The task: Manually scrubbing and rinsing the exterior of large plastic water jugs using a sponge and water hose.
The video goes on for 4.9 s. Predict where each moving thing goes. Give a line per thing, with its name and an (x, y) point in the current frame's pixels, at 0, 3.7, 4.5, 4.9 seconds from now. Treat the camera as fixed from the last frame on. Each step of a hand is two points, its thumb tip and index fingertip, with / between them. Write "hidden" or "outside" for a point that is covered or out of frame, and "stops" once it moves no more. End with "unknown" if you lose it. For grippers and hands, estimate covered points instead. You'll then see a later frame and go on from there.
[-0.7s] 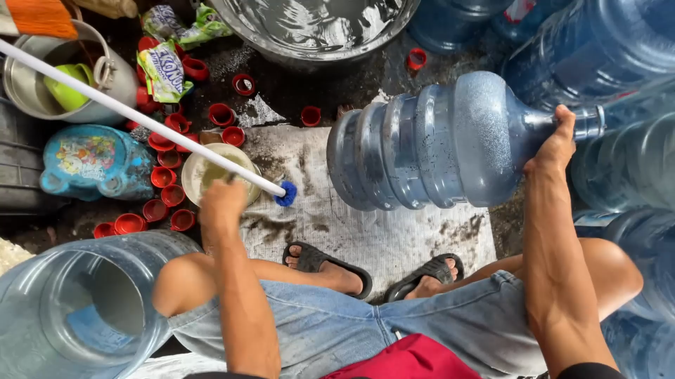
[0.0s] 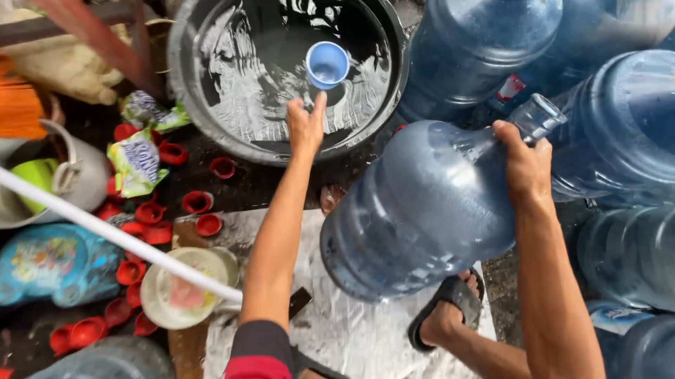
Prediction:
large blue water jug with Vit label: (427, 208) (468, 175) (480, 218) (447, 223)
right hand: (506, 129)/(502, 134) (570, 107)/(586, 105) (635, 193)/(597, 192) (583, 222)/(555, 216)

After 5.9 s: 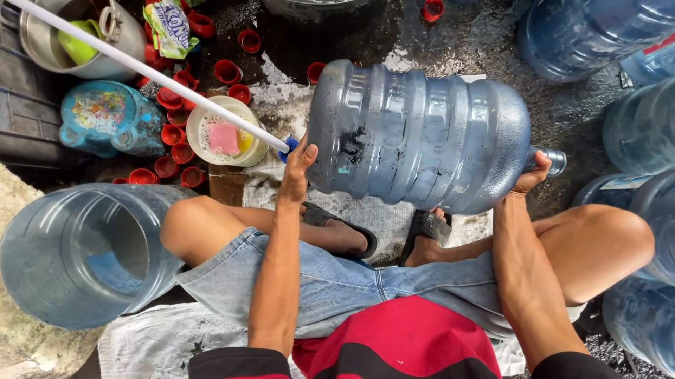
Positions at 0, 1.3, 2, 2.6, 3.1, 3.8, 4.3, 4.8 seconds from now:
large blue water jug with Vit label: (422, 137) (411, 131) (415, 142) (410, 149) (414, 151) (417, 151) (414, 148) (417, 152)
left hand: (312, 144)/(312, 121) (297, 132)/(300, 118) (308, 154)/(315, 142) (304, 147)/(317, 152) (310, 144)/(310, 137) (297, 146)/(317, 133) (323, 155)/(321, 125) (299, 140)/(313, 122)
right hand: (542, 153)/(530, 155) (523, 135)/(496, 125) (530, 146)/(508, 143) (516, 151)/(498, 154) (520, 157)/(503, 156) (530, 151)/(510, 151) (537, 152)/(504, 148) (538, 149)/(515, 148)

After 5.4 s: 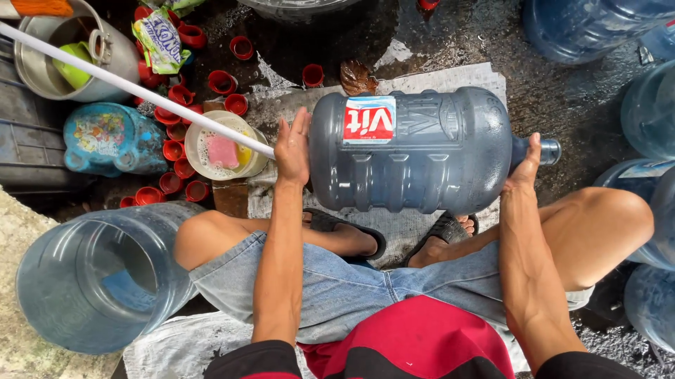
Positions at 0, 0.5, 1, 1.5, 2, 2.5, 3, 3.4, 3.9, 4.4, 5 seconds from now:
large blue water jug with Vit label: (415, 151) (422, 148) (408, 133) (424, 117) (435, 97) (422, 109) (427, 102) (432, 101) (428, 92) (420, 75) (404, 78)
dark rectangular scrub pad: hidden hidden (305, 169) (306, 156) (252, 132) (224, 153) (200, 154) hidden hidden hidden hidden
low blue plastic stool: (361, 264) (361, 264) (361, 264) (361, 264) (361, 264) (361, 264) (361, 264) (361, 264) (352, 281) (354, 268) (355, 251)
left hand: (276, 120)/(302, 106) (329, 175)/(325, 166) (317, 178)/(307, 171) (290, 153)/(305, 148) (249, 134)/(248, 126) (237, 161)/(228, 158) (209, 164)/(197, 162) (340, 189)/(341, 193) (385, 293)/(378, 300) (381, 290)/(372, 292) (391, 270)/(382, 269)
right hand: (539, 132)/(513, 133) (546, 134)/(523, 137) (541, 119)/(525, 131) (575, 56)/(550, 76) (562, 34)/(551, 37) (555, 42)/(535, 57) (554, 21)/(536, 29) (534, 13)/(521, 28) outside outside outside

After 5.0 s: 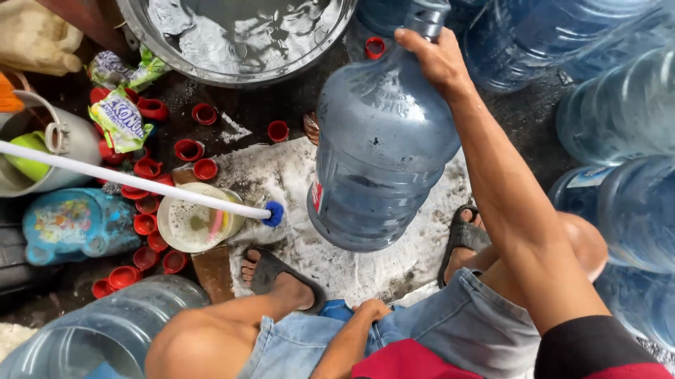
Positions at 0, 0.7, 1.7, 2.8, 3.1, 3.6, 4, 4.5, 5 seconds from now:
large blue water jug with Vit label: (380, 151) (384, 167) (388, 183) (368, 181) (360, 193) (380, 198) (393, 197) (405, 194) (401, 184)
dark rectangular scrub pad: hidden hidden hidden hidden hidden (171, 221) (163, 205) (220, 184) (287, 160)
low blue plastic stool: (348, 313) (359, 317) (357, 333) stops
left hand: (388, 325)/(378, 321) (374, 323)/(369, 320) (210, 223)/(196, 231) (226, 223)/(206, 215) (227, 218)/(206, 206) (178, 226)/(168, 226) (153, 208)/(148, 178) (416, 158)/(418, 128) (420, 157)/(425, 152)
right hand: (403, 39)/(406, 43) (399, 43)/(398, 50) (404, 58)/(406, 56) (385, 64)/(399, 57) (376, 76)/(387, 71) (403, 86)/(411, 78) (434, 90)/(438, 91) (444, 94)/(450, 90) (456, 87)/(461, 88)

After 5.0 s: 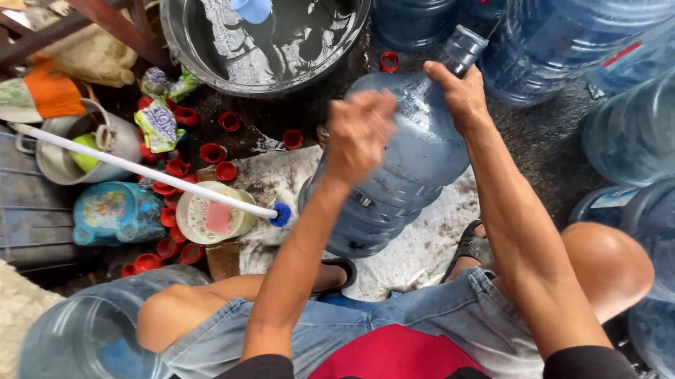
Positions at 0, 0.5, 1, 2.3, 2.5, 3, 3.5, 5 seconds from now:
large blue water jug with Vit label: (390, 160) (388, 157) (382, 157) (367, 159) (381, 148) (395, 137) (388, 141) (381, 130)
dark rectangular scrub pad: (287, 131) (351, 101) (403, 158) (357, 129) (352, 119) (349, 80) (375, 125) (329, 114)
left hand: (393, 119)/(397, 113) (366, 119)/(356, 96) (410, 164)/(407, 139) (371, 143)/(367, 114) (366, 139)/(359, 112) (364, 102)/(350, 80) (375, 141)/(385, 116) (333, 132)/(323, 112)
right hand: (430, 67)/(439, 71) (430, 66)/(441, 70) (434, 71)/(449, 80) (429, 95)/(437, 85) (429, 105)/(437, 91) (396, 100)/(413, 88) (398, 102)/(404, 82) (410, 105)/(413, 85)

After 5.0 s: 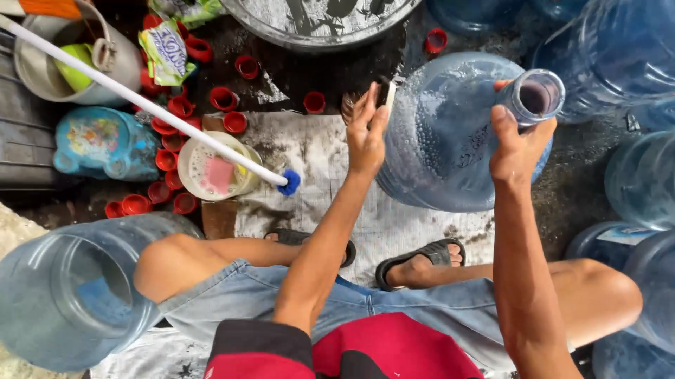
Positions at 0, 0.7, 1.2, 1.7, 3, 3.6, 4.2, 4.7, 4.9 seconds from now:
large blue water jug with Vit label: (459, 133) (475, 141) (478, 140) (473, 139) (479, 161) (452, 149) (465, 134) (477, 144) (480, 142)
dark rectangular scrub pad: (385, 97) (440, 178) (433, 113) (408, 78) (552, 71) (444, 79) (416, 73) (452, 151) (438, 128)
left hand: (386, 118)/(377, 94) (438, 182)/(448, 157) (431, 142)/(441, 113) (407, 102)/(409, 74) (518, 85)/(555, 68) (436, 86)/(446, 59) (411, 98)/(418, 72) (439, 158)/(458, 142) (431, 159)/(452, 134)
right hand: (498, 112)/(501, 88) (486, 116)/(498, 96) (479, 112)/(490, 92) (456, 113)/(486, 91) (471, 125)/(490, 104) (525, 140)/(570, 72) (482, 133)/(521, 84) (484, 134)/(514, 94) (497, 140)/(520, 91)

